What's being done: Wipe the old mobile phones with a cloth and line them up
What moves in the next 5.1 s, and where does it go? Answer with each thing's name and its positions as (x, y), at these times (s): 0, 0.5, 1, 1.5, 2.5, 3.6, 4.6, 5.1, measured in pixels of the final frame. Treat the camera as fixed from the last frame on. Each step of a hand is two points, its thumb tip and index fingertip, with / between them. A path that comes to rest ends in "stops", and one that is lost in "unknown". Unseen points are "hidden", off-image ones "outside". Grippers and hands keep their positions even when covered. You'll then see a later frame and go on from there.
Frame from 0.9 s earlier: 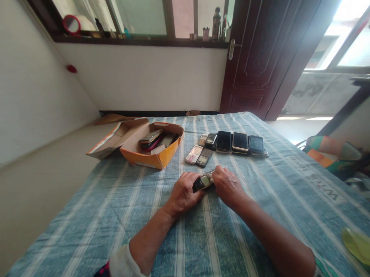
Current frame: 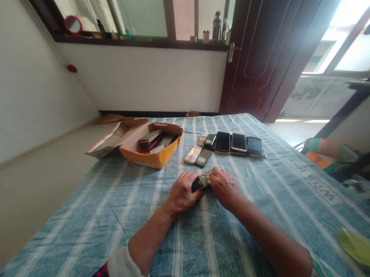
small white cloth: (210, 178) (204, 184) (203, 182) (201, 180) (198, 179) (212, 174) (204, 177) (192, 185)
left hand: (201, 189)/(201, 183) (201, 190)/(201, 181) (202, 190)/(201, 182) (200, 190)/(197, 171) (197, 190)/(198, 173) (201, 191)/(199, 174) (202, 185)/(196, 183) (191, 183)/(194, 182)
right hand: (215, 179)/(212, 184) (211, 184)/(208, 188) (210, 181)/(205, 185) (205, 178)/(203, 182) (202, 184)/(200, 186) (216, 170)/(215, 176) (210, 175)/(207, 180) (196, 184)/(195, 186)

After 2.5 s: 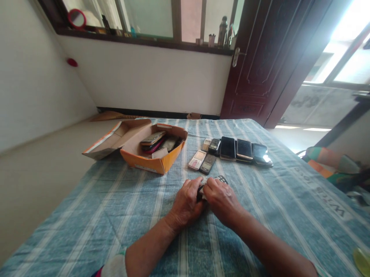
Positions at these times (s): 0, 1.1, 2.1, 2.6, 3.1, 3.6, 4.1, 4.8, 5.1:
black keypad phone: (208, 186) (209, 190) (206, 190) (214, 183) (209, 189) (202, 190) (213, 188) (222, 179) (221, 177)
small white cloth: (203, 187) (218, 181) (211, 185) (198, 193) (219, 182) (206, 188) (231, 185) (229, 184) (226, 183)
left hand: (203, 199)/(204, 180) (207, 200)/(205, 181) (209, 194)/(202, 191) (197, 191)/(201, 190) (205, 194)/(201, 190) (204, 193)/(202, 191) (205, 194)/(204, 190) (221, 184)/(221, 186) (223, 179)/(221, 181)
right hand: (208, 193)/(206, 194) (223, 178)/(221, 184) (217, 183)/(213, 189) (203, 192)/(201, 194) (223, 179)/(221, 185) (213, 189)/(208, 194) (233, 182)/(229, 186) stops

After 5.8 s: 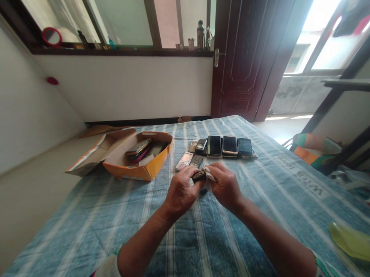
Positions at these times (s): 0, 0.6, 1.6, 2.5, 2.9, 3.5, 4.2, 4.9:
black keypad phone: (199, 176) (185, 193) (182, 195) (190, 192) (195, 187) (197, 183) (197, 181) (198, 174)
small white cloth: (209, 175) (199, 188) (192, 192) (209, 186) (207, 186) (205, 183) (207, 181) (209, 176)
left hand: (202, 179)/(203, 177) (181, 196)/(181, 193) (184, 198)/(184, 197) (185, 197)/(186, 197) (196, 191)/(195, 191) (198, 186)/(197, 189) (197, 180)/(197, 182) (199, 180)/(199, 176)
right hand: (209, 174)/(202, 176) (203, 186)/(201, 190) (196, 192)/(195, 193) (212, 181)/(210, 188) (211, 183)/(208, 189) (207, 184)/(205, 187) (209, 180)/(206, 185) (211, 174)/(208, 179)

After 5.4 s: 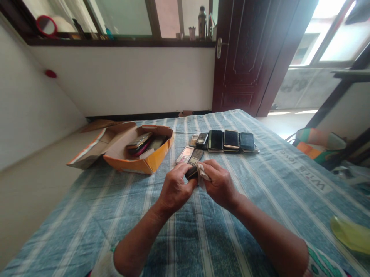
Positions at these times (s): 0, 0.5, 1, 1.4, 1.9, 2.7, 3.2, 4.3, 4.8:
black keypad phone: (193, 172) (184, 183) (186, 184) (190, 179) (191, 176) (197, 174) (193, 174) (190, 178) (191, 180)
small white cloth: (202, 174) (202, 183) (203, 181) (202, 174) (198, 174) (213, 171) (214, 168) (200, 177) (196, 181)
left hand: (195, 177)/(198, 174) (180, 186)/(180, 185) (182, 190)/(182, 190) (186, 184)/(186, 185) (193, 180)/(194, 179) (193, 180)/(194, 178) (189, 178)/(188, 177) (188, 179)/(188, 179) (192, 190)/(187, 184)
right hand: (203, 172)/(195, 171) (206, 181)/(200, 181) (207, 176)/(202, 179) (207, 173)/(202, 175) (202, 174)/(198, 174) (218, 169)/(215, 174) (219, 167)/(216, 174) (201, 177)/(196, 173) (199, 181)/(192, 181)

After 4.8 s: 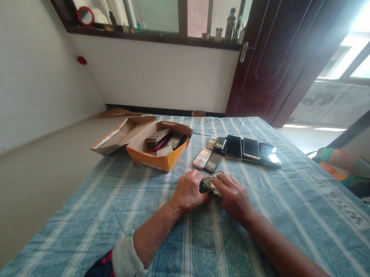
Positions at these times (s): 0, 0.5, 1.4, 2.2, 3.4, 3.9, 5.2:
small white cloth: (215, 185) (210, 191) (208, 189) (207, 187) (209, 187) (211, 185) (227, 176)
right hand: (219, 186)/(210, 185) (209, 191)/(208, 194) (210, 187)/(208, 190) (209, 186)/(207, 188) (211, 183)/(209, 187) (213, 182)/(211, 186) (225, 176)/(223, 172)

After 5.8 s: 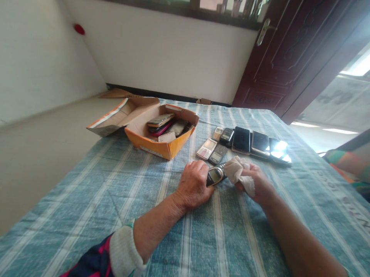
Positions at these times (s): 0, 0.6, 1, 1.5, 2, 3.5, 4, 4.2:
black keypad phone: (216, 175) (214, 175) (214, 174) (214, 176) (215, 173) (208, 176) stops
small white cloth: (237, 172) (224, 177) (221, 171) (223, 177) (223, 179) (213, 175) (211, 173) (213, 170)
right hand: (232, 171)/(233, 170) (224, 175)/(224, 178) (223, 172)/(224, 175) (225, 176)/(223, 179) (226, 180)/(226, 182) (215, 179)/(213, 180) (212, 178)/(210, 176) (213, 176)/(210, 173)

